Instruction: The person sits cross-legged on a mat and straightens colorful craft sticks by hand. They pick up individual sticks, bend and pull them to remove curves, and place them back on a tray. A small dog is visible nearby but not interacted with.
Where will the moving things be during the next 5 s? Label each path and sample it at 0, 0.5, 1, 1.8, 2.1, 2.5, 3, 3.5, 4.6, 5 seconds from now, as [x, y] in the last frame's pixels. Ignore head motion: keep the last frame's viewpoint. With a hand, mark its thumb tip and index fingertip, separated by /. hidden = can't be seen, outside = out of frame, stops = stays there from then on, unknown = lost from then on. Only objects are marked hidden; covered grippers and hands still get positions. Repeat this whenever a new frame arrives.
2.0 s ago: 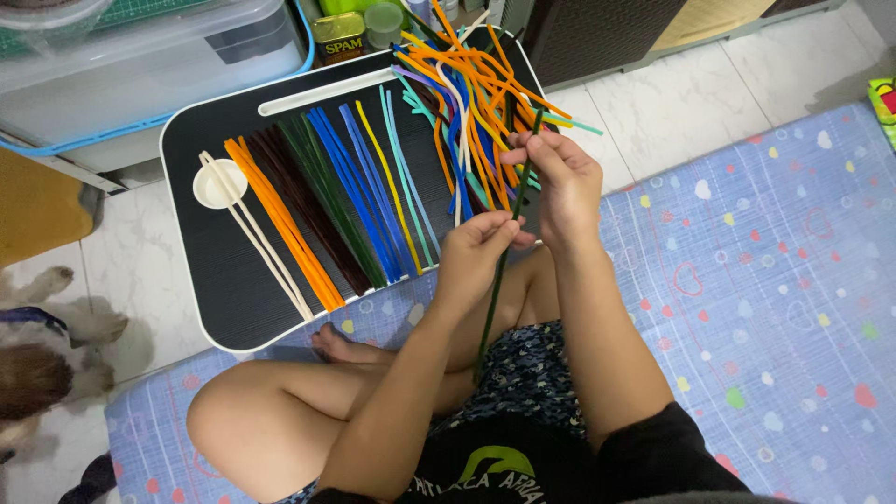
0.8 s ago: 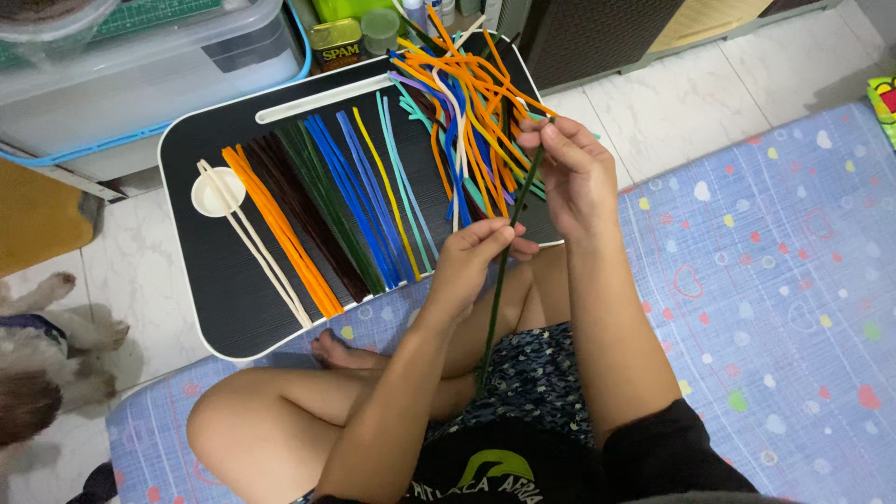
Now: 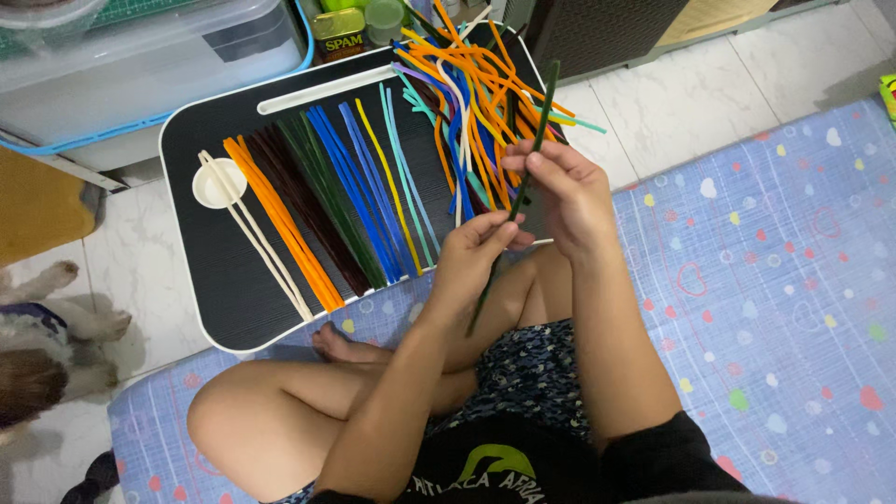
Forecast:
dark green pipe cleaner: [519, 200] [512, 190] [509, 195] [512, 201] [509, 204] [508, 208] [506, 217] stops
left hand: [513, 226]/[522, 217] [508, 220]/[520, 212] [505, 222]/[515, 211] [507, 221]/[519, 207] [505, 222]/[516, 210] [504, 218]/[517, 209] stops
right hand: [533, 158]/[522, 145] [514, 191]/[500, 177] [511, 194]/[498, 176] [516, 179]/[503, 168] [515, 176]/[502, 163] [518, 177]/[505, 164] [521, 172]/[504, 163] [516, 185]/[496, 170] [514, 178]/[501, 165] [524, 160]/[513, 146]

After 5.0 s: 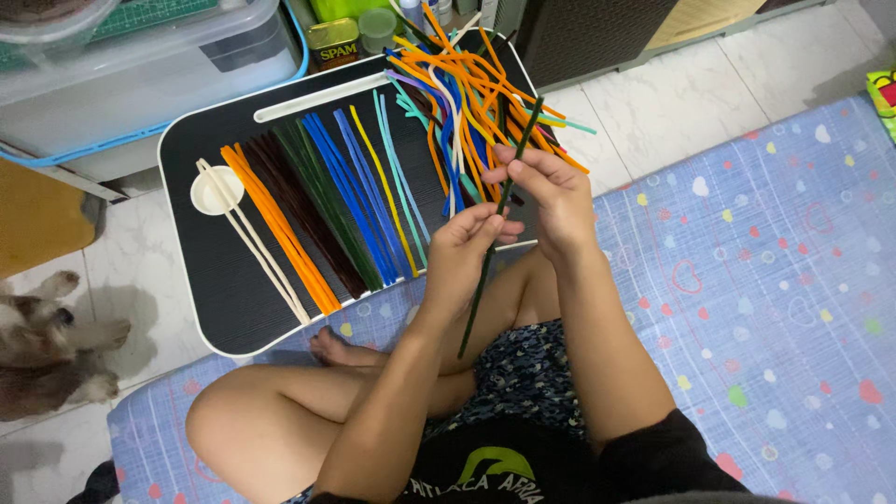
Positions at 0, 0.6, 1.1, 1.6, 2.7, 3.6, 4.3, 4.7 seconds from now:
dark green pipe cleaner: [496, 224] [498, 234] [494, 240] [481, 229] [443, 186] [339, 201] stops
left hand: [496, 218]/[505, 208] [498, 224]/[507, 216] [497, 228]/[506, 221] [483, 217]/[492, 210] [457, 241]/[464, 231] [365, 293]/[331, 255] [372, 294]/[342, 258] [372, 272]/[349, 244]
right hand: [515, 164]/[504, 151] [526, 141]/[518, 129] [531, 122]/[520, 112] [492, 184]/[480, 174] [451, 224]/[453, 211] [349, 213]/[355, 212] [350, 212]/[359, 207] [366, 198]/[373, 189]

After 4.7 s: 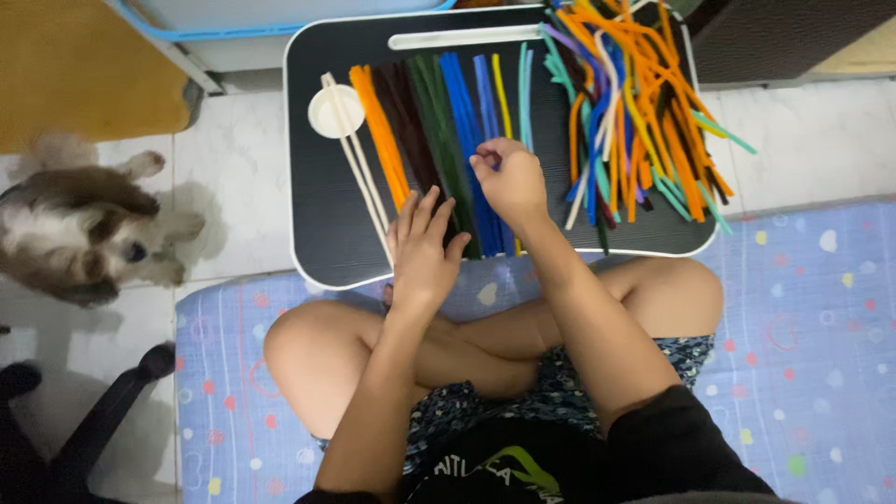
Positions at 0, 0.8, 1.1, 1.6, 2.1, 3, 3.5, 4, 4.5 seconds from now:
orange pipe cleaner: [652, 55] [652, 55] [662, 62] [658, 61] [705, 41] [729, 64] [713, 34] [665, 106] [677, 137]
left hand: [466, 236]/[450, 202] [618, 180]/[616, 145] [628, 165]/[625, 133] [621, 163]/[617, 133] [620, 171]/[616, 143] [642, 160]/[646, 117] [643, 143]/[636, 103] [618, 210]/[626, 206] [622, 219]/[627, 209]
right hand: [475, 157]/[483, 149] [690, 126]/[698, 111] [719, 95]/[713, 88] [691, 87]/[693, 71] [733, 75]/[737, 61] [750, 89]/[745, 58] [772, 135]/[781, 122] [669, 177]/[667, 165] [666, 188]/[649, 168]

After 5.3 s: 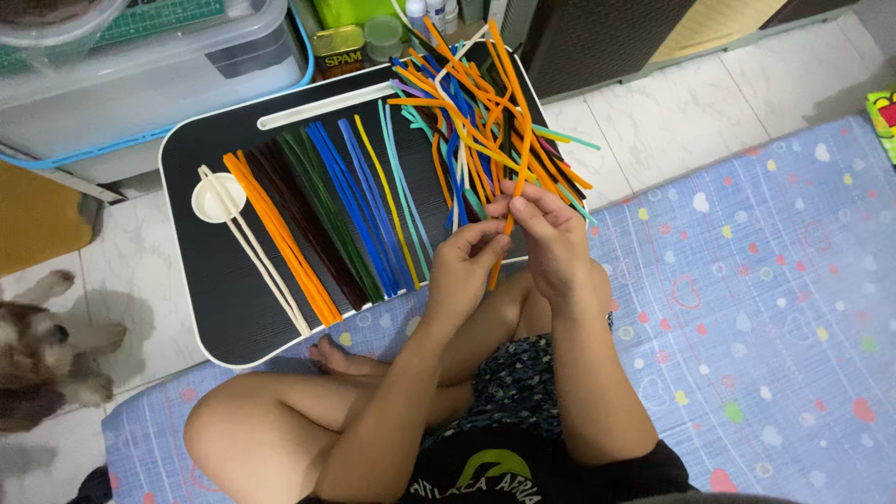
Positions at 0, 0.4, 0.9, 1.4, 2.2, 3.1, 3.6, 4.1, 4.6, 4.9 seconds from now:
orange pipe cleaner: [526, 154] [531, 159] [532, 158] [532, 154] [532, 158] [536, 165] [527, 164] [522, 176] [529, 176] [535, 183]
right hand: [518, 202]/[505, 185] [522, 201]/[509, 185] [524, 197]/[510, 185] [525, 197]/[512, 186] [526, 195]/[510, 186] [530, 196]/[519, 188] [546, 194]/[510, 192] [516, 210]/[505, 191] [517, 205]/[504, 192] [530, 199]/[512, 192]

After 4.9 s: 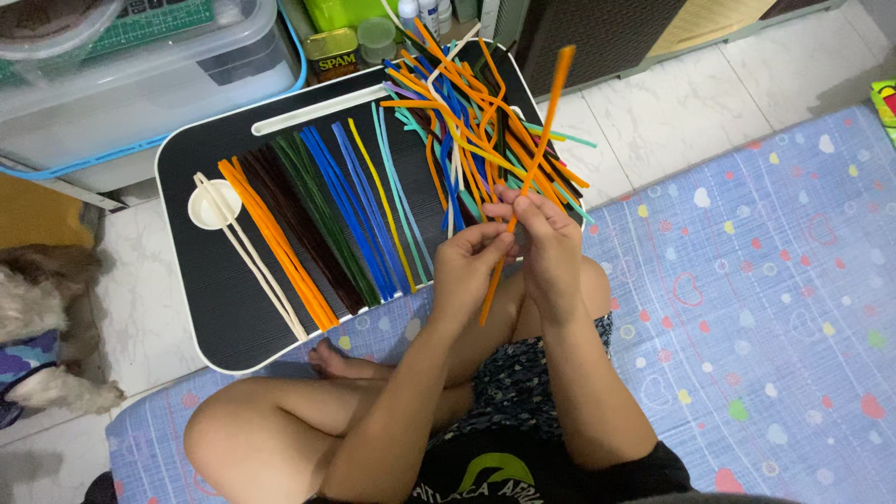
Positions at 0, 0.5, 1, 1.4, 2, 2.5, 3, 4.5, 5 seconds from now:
orange pipe cleaner: [528, 183] [521, 180] [517, 188] [514, 191] [512, 207] [513, 210] [512, 218] [508, 220] [504, 215]
right hand: [522, 200]/[505, 193] [518, 198]/[505, 189] [508, 207]/[500, 186] [506, 211]/[499, 191] [516, 200]/[502, 188] [522, 196]/[509, 181] [529, 191]/[512, 180] [530, 188]/[508, 179] [512, 207]/[500, 191]

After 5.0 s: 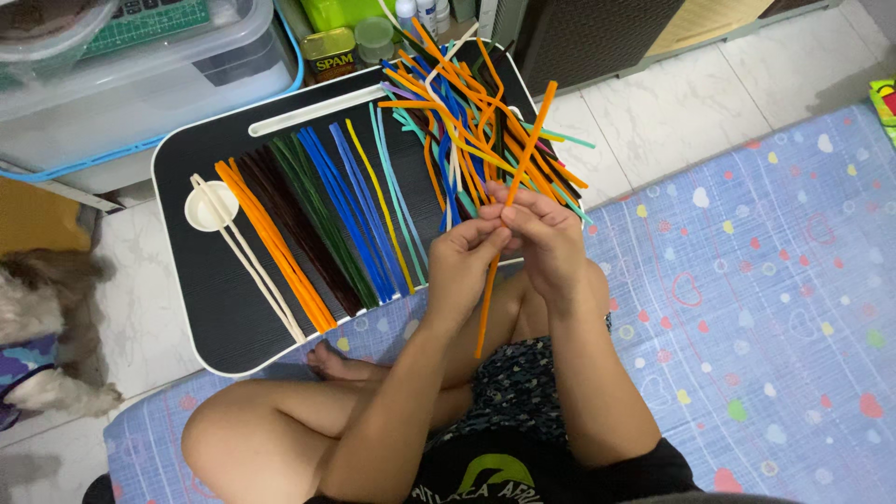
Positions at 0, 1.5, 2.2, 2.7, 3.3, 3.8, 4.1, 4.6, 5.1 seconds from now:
orange pipe cleaner: [504, 217] [498, 220] [501, 229] [502, 240] [508, 257] [510, 262] [513, 265] [480, 262] [423, 265]
left hand: [505, 231]/[510, 222] [501, 218]/[503, 207] [503, 223]/[507, 213] [510, 224]/[511, 215] [516, 235]/[517, 226] [519, 241]/[519, 230] [520, 245]/[523, 237] [481, 241]/[488, 234] [420, 246]/[430, 235]
right hand: [511, 209]/[500, 193] [509, 206]/[501, 178] [515, 202]/[506, 182] [520, 191]/[508, 175] [534, 184]/[527, 166] [546, 171]/[539, 160] [554, 168]/[544, 159] [503, 167]/[482, 160] [404, 180]/[389, 171]

